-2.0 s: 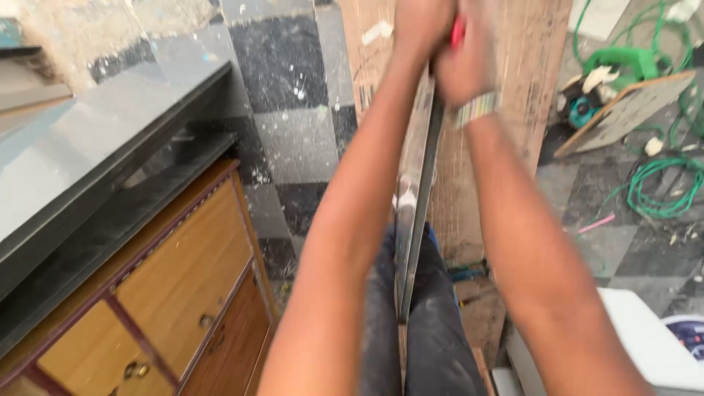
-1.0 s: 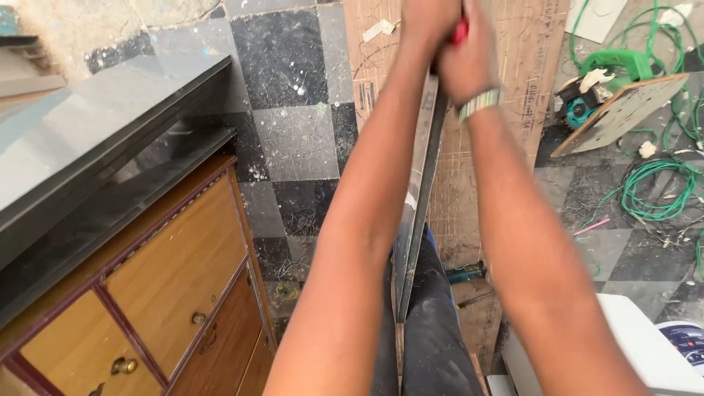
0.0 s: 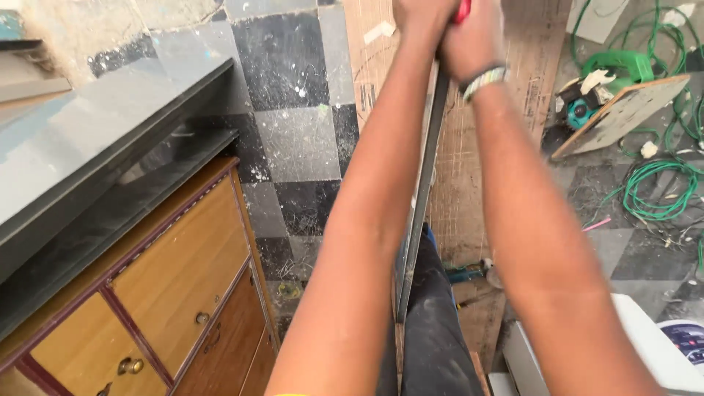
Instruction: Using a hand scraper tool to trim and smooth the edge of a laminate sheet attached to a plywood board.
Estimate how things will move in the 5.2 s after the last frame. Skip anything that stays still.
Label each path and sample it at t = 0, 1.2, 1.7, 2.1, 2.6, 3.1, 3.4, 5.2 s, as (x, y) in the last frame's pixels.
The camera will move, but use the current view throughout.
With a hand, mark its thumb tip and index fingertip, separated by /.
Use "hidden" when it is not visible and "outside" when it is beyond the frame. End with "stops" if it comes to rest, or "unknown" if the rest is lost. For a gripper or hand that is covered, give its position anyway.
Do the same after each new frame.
red and black hand scraper: (463, 8) (433, 66) (419, 189) outside (406, 234) outside (414, 206) outside
right hand: (440, 24)/(453, 9) (420, 106)/(433, 82) (407, 217)/(418, 191) (436, 19)/(439, 0) (396, 255)/(399, 230) outside (403, 229)/(410, 205) (427, 5)/outside

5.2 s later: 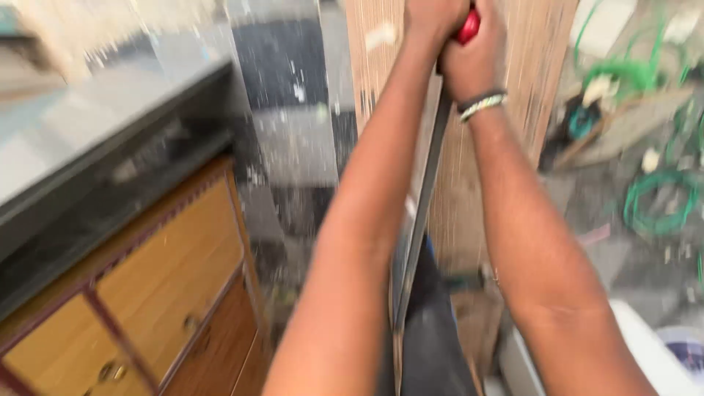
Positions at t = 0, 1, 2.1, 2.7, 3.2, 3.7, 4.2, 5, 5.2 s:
red and black hand scraper: (470, 19) outside outside (432, 164) (466, 20) (424, 198) outside outside outside
right hand: (448, 25)/(460, 7) (465, 10)/outside (450, 3)/outside (416, 191)/(424, 161) (448, 47)/(461, 21) (414, 216)/(420, 196) outside outside outside

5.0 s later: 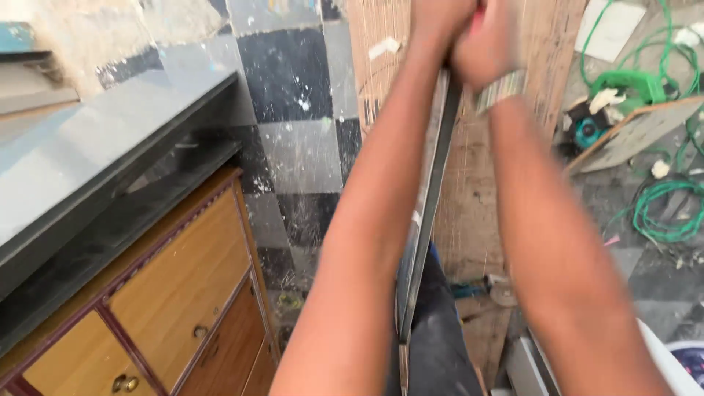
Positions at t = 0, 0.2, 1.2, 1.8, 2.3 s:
red and black hand scraper: (477, 13) (470, 16) (478, 21) (443, 194) (473, 63)
left hand: (474, 3)/(462, 5) (462, 4)/(453, 6) (462, 17)/(458, 6) (434, 170)/(426, 148) (460, 72)/(454, 46)
right hand: (457, 25)/(462, 11) (456, 25)/(463, 11) (461, 42)/(477, 16) (424, 219)/(436, 197) (453, 93)/(469, 69)

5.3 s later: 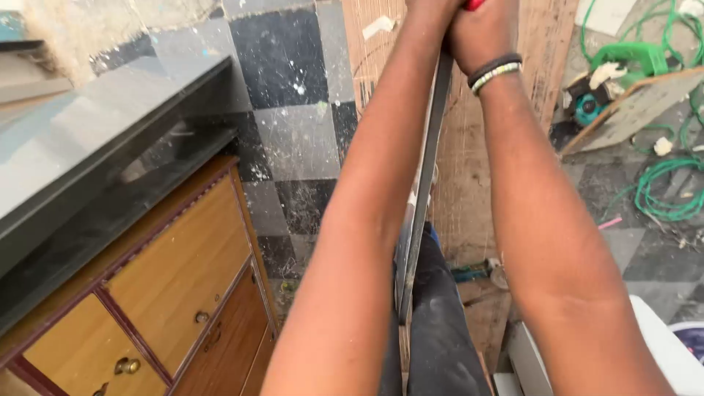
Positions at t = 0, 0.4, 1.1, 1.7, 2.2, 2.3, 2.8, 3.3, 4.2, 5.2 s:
red and black hand scraper: (473, 3) (422, 257) (469, 15) (428, 215) (476, 17) (458, 77) (425, 194) (459, 47) outside outside
right hand: (455, 12)/outside (408, 279)/(416, 252) (447, 34)/(455, 14) (414, 239)/(422, 212) (456, 47)/(467, 28) (442, 115)/(459, 85) (416, 215)/(423, 188) (448, 98)/(462, 68) (440, 5)/outside outside

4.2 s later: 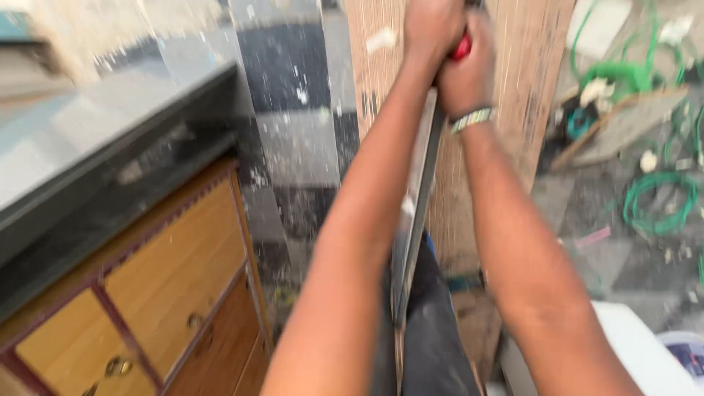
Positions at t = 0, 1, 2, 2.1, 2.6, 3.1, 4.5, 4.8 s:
red and black hand scraper: (464, 33) (459, 20) outside (446, 33) (417, 210) (443, 46) (388, 300) (421, 145)
right hand: (438, 50)/(449, 37) (435, 26)/(440, 26) (440, 2)/outside (432, 80)/(437, 64) (399, 233)/(409, 212) (419, 84)/(429, 68) (383, 308)/(389, 284) (406, 176)/(416, 156)

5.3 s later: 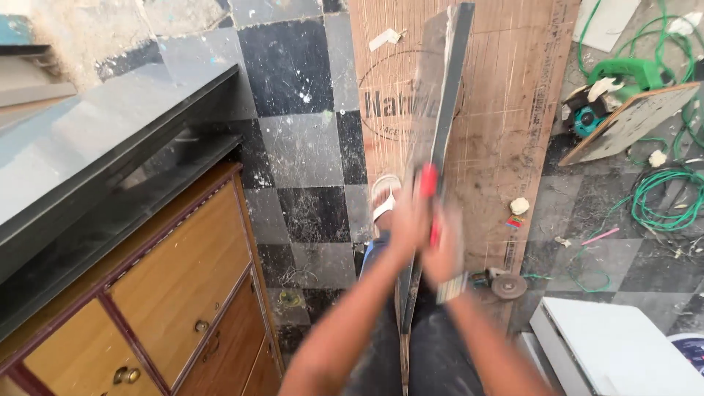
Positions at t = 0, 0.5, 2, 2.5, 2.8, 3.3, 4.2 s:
red and black hand scraper: (431, 201) (431, 189) (428, 197) (443, 97) (460, 42) (406, 293) (413, 280)
left hand: (428, 185)/(425, 163) (426, 168)/(426, 152) (423, 175)/(417, 155) (443, 101)/(432, 74) (451, 11)/(444, 11) (401, 271)/(400, 256) (409, 255)/(404, 237)
right hand: (422, 224)/(431, 199) (421, 212)/(425, 189) (414, 221)/(425, 193) (432, 134)/(436, 115) (433, 58)/(447, 35) (398, 307)/(404, 281) (404, 291)/(411, 264)

